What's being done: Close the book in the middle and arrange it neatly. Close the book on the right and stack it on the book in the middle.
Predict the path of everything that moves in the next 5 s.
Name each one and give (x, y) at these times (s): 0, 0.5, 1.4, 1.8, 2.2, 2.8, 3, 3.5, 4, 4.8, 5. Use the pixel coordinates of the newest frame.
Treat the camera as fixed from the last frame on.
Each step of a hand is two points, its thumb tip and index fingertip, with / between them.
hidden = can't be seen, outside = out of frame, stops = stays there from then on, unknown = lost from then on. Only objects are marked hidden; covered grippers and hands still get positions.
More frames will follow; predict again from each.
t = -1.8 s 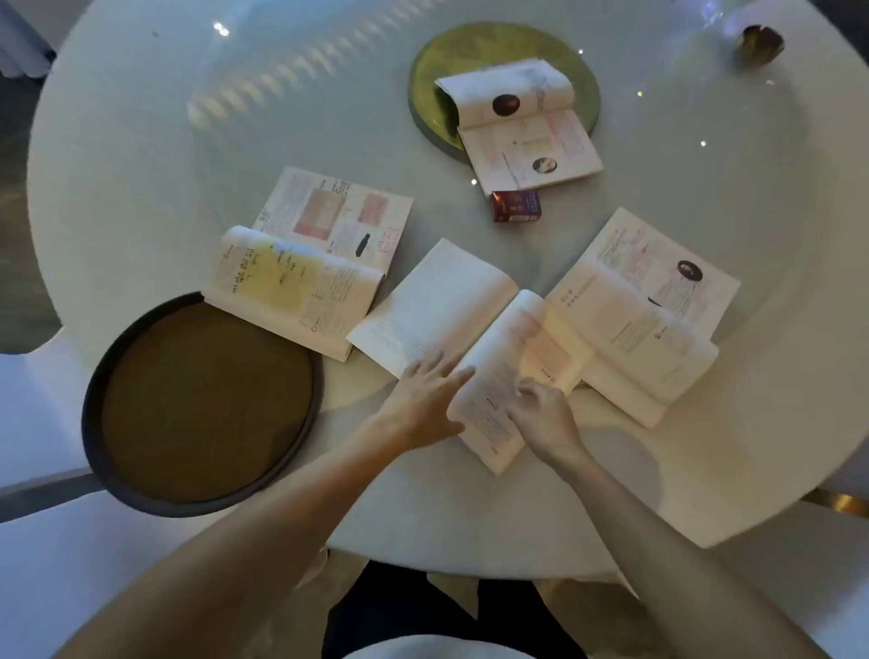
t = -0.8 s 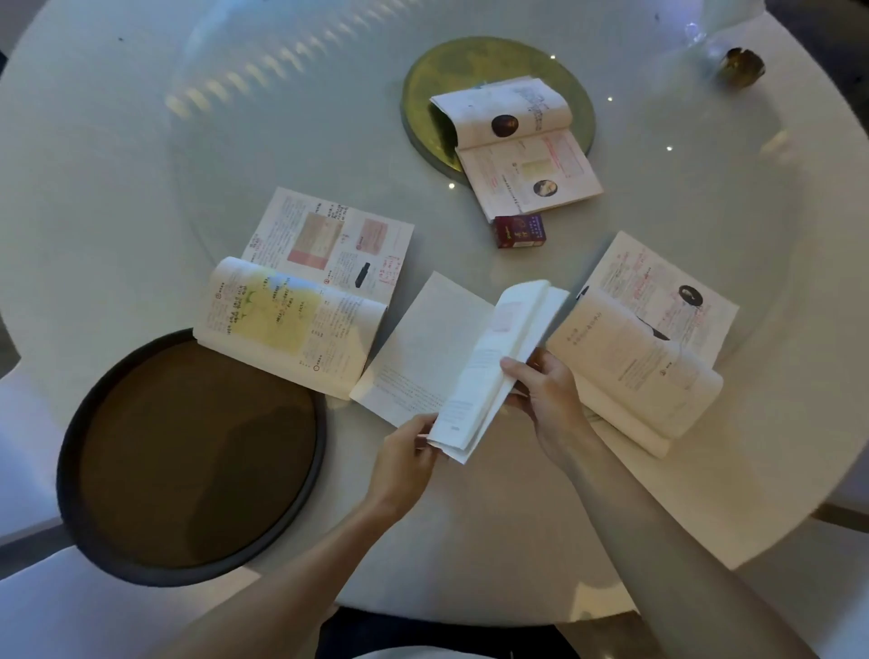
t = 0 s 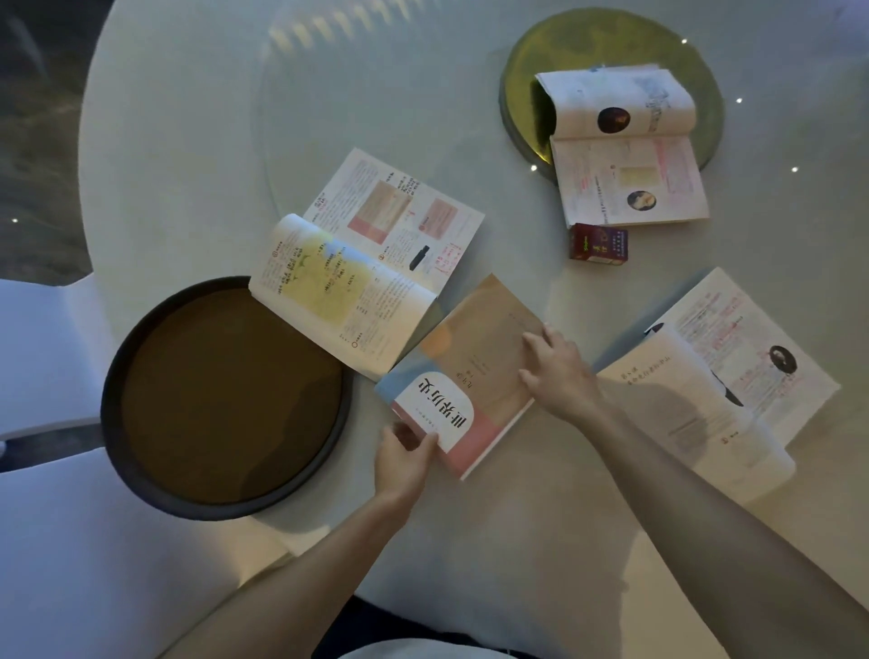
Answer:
tan World History textbook: (464, 375) (469, 391) (517, 406) (505, 389) (498, 384) stops
Chinese History textbook with golden relief cover: (710, 387) (710, 387) (710, 387) (710, 387) (710, 387) (713, 399) (710, 400) (769, 382) (733, 364) (715, 405) (706, 417)
left hand: (433, 433)/(415, 435) (412, 413)/(415, 405) (463, 385)/(450, 361) (465, 371)/(461, 337) (533, 379)/(523, 342) (647, 342)/(617, 350) (627, 368)/(617, 379) (715, 319)/(702, 319) (694, 357)/(690, 359) (685, 393)/(665, 379) (671, 398)/(663, 383)
right hand: (523, 370)/(528, 336) (532, 392)/(541, 371) (561, 395)/(549, 392) (552, 391)/(545, 405) (611, 407)/(612, 400) (773, 460)/(752, 487) (750, 471)/(733, 479) (840, 438)/(823, 436) (820, 395)/(837, 399) (767, 440)/(775, 444) (750, 458)/(755, 468)

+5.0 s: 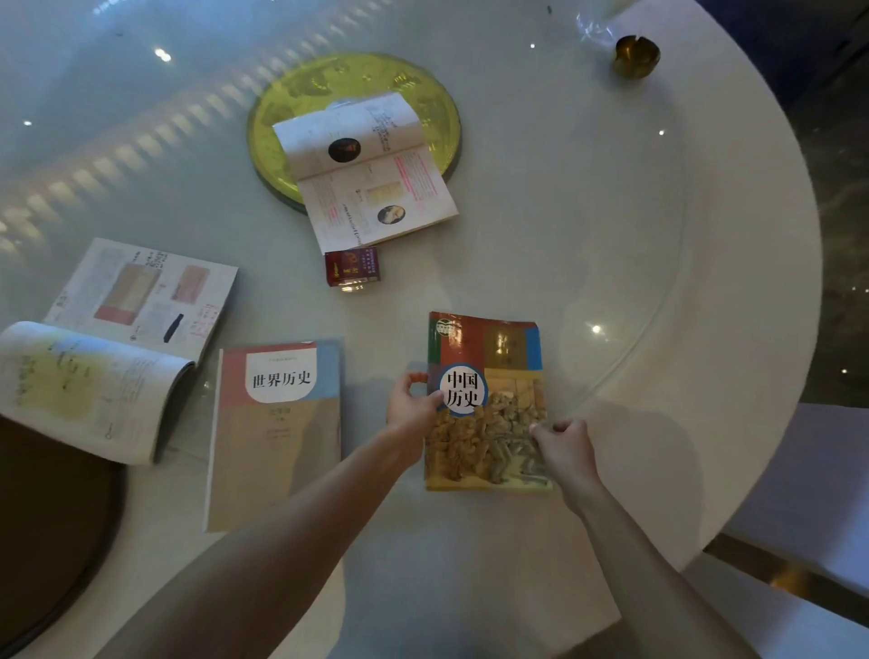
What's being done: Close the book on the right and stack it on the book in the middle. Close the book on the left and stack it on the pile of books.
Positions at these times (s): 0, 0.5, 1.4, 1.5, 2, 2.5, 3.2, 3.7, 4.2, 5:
Chinese History textbook with golden relief cover: (486, 402) (364, 403) (276, 430) stops
Chinese History textbook with horse chariot cover: (118, 348) (118, 348) (118, 348) (118, 348) (118, 348) (126, 348) (140, 324) (153, 323) (130, 325) (266, 389)
left hand: (443, 396)/(433, 383) (306, 393)/(302, 376) (218, 438)/(222, 406) (218, 441)/(221, 408) (123, 392)/(117, 377) (15, 358)/(2, 355) outside/(28, 333) (112, 361)/(115, 369) (55, 338)/(43, 334) (191, 391)/(188, 373)
right hand: (533, 430)/(546, 437) (416, 426)/(412, 426) (329, 450)/(342, 435) (332, 448)/(343, 435) (222, 404)/(240, 355) (147, 410)/(151, 411) (197, 293)/(191, 304) (176, 290)/(195, 262) (168, 317)/(192, 321) (296, 381)/(292, 378)

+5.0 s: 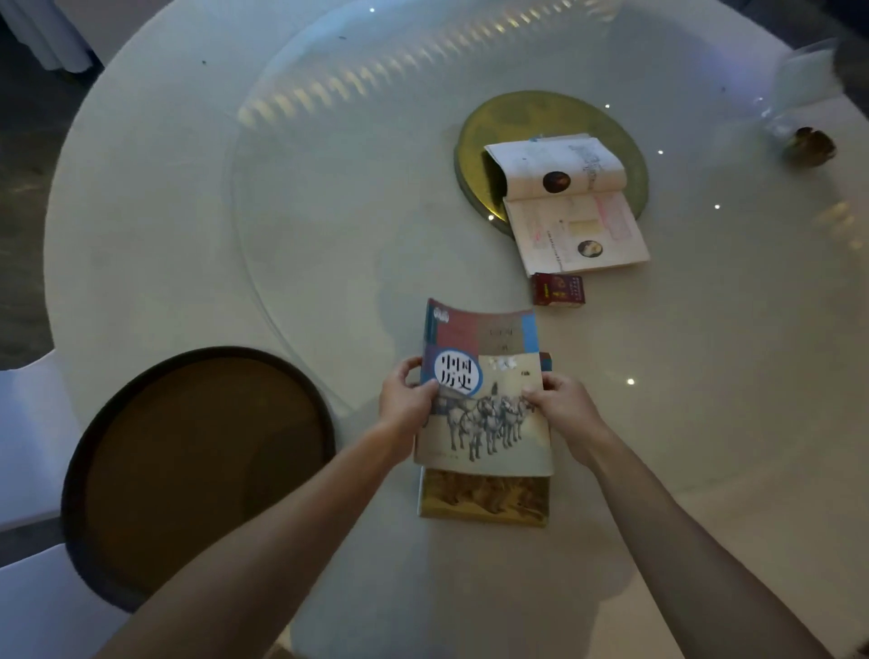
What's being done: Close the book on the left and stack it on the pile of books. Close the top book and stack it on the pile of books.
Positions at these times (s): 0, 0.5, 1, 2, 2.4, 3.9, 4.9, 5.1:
Chinese History textbook with horse chariot cover: (482, 390) (487, 430) stops
World History textbook with warship cover and red back: (566, 202) (566, 202) (566, 202) (566, 202) (567, 203) (667, 358) (684, 401) (677, 402)
left hand: (438, 380)/(427, 361) (441, 432)/(436, 401) (445, 440)/(445, 425) (544, 250)/(517, 253) (539, 245)/(532, 254) (597, 371)/(583, 358) (644, 388)/(622, 377) (636, 392)/(603, 383)
right hand: (527, 390)/(520, 386) (533, 436)/(544, 426) (529, 445)/(531, 444) (632, 272)/(634, 274) (635, 246)/(638, 247) (737, 445)/(724, 436) (780, 425)/(768, 414) (763, 429)/(758, 413)

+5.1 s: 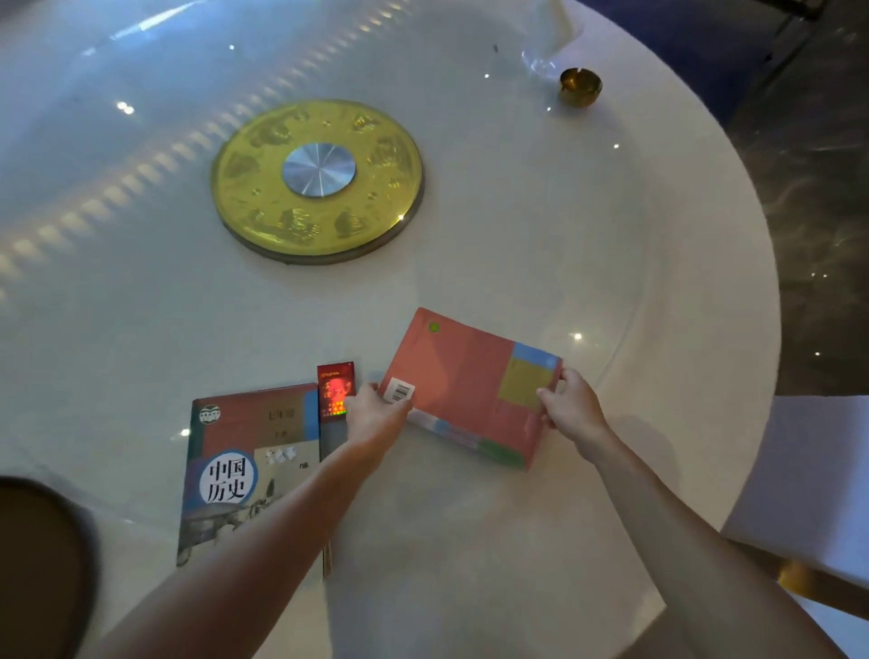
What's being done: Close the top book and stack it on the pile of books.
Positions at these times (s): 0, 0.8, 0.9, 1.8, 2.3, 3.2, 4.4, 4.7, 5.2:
World History textbook with warship cover and red back: (471, 387) (464, 401) (453, 406) (262, 403) (222, 454) (246, 505) (250, 490) (259, 481) (283, 419)
left hand: (408, 397)/(385, 393) (393, 392)/(383, 377) (388, 391)/(374, 359) (235, 422)/(244, 405) (168, 465)/(175, 448) (181, 514)/(198, 496) (184, 499)/(199, 496) (193, 491)/(207, 489) (226, 439)/(237, 424)
right hand: (545, 393)/(544, 377) (515, 443)/(525, 450) (515, 447)/(512, 444) (327, 344)/(337, 329) (300, 464)/(289, 463) (320, 502)/(318, 511) (319, 489)/(320, 497) (327, 484)/(331, 501) (351, 424)/(345, 445)

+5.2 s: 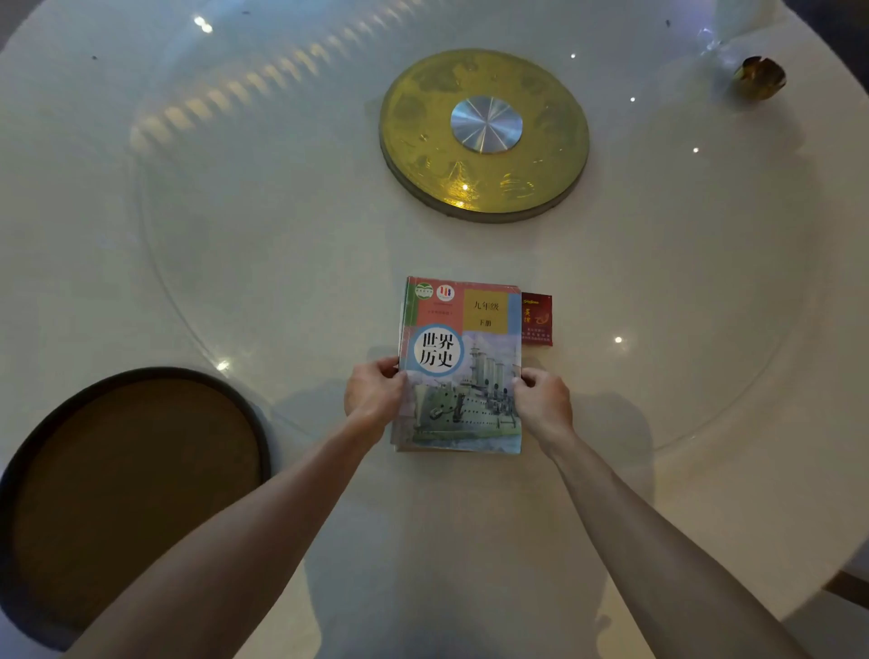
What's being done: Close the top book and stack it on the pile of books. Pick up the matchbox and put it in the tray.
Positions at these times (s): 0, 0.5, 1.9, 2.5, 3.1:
small red matchbox: (536, 319) (536, 319) (546, 310) (548, 297) (263, 401)
left hand: (407, 373)/(412, 362) (409, 395)/(415, 402) (525, 293)/(531, 291) (536, 277)/(524, 272) (241, 407)/(234, 409)
right hand: (519, 383)/(515, 401) (521, 396)/(525, 419) (545, 332)/(557, 326) (559, 309)/(562, 309) (296, 393)/(295, 385)

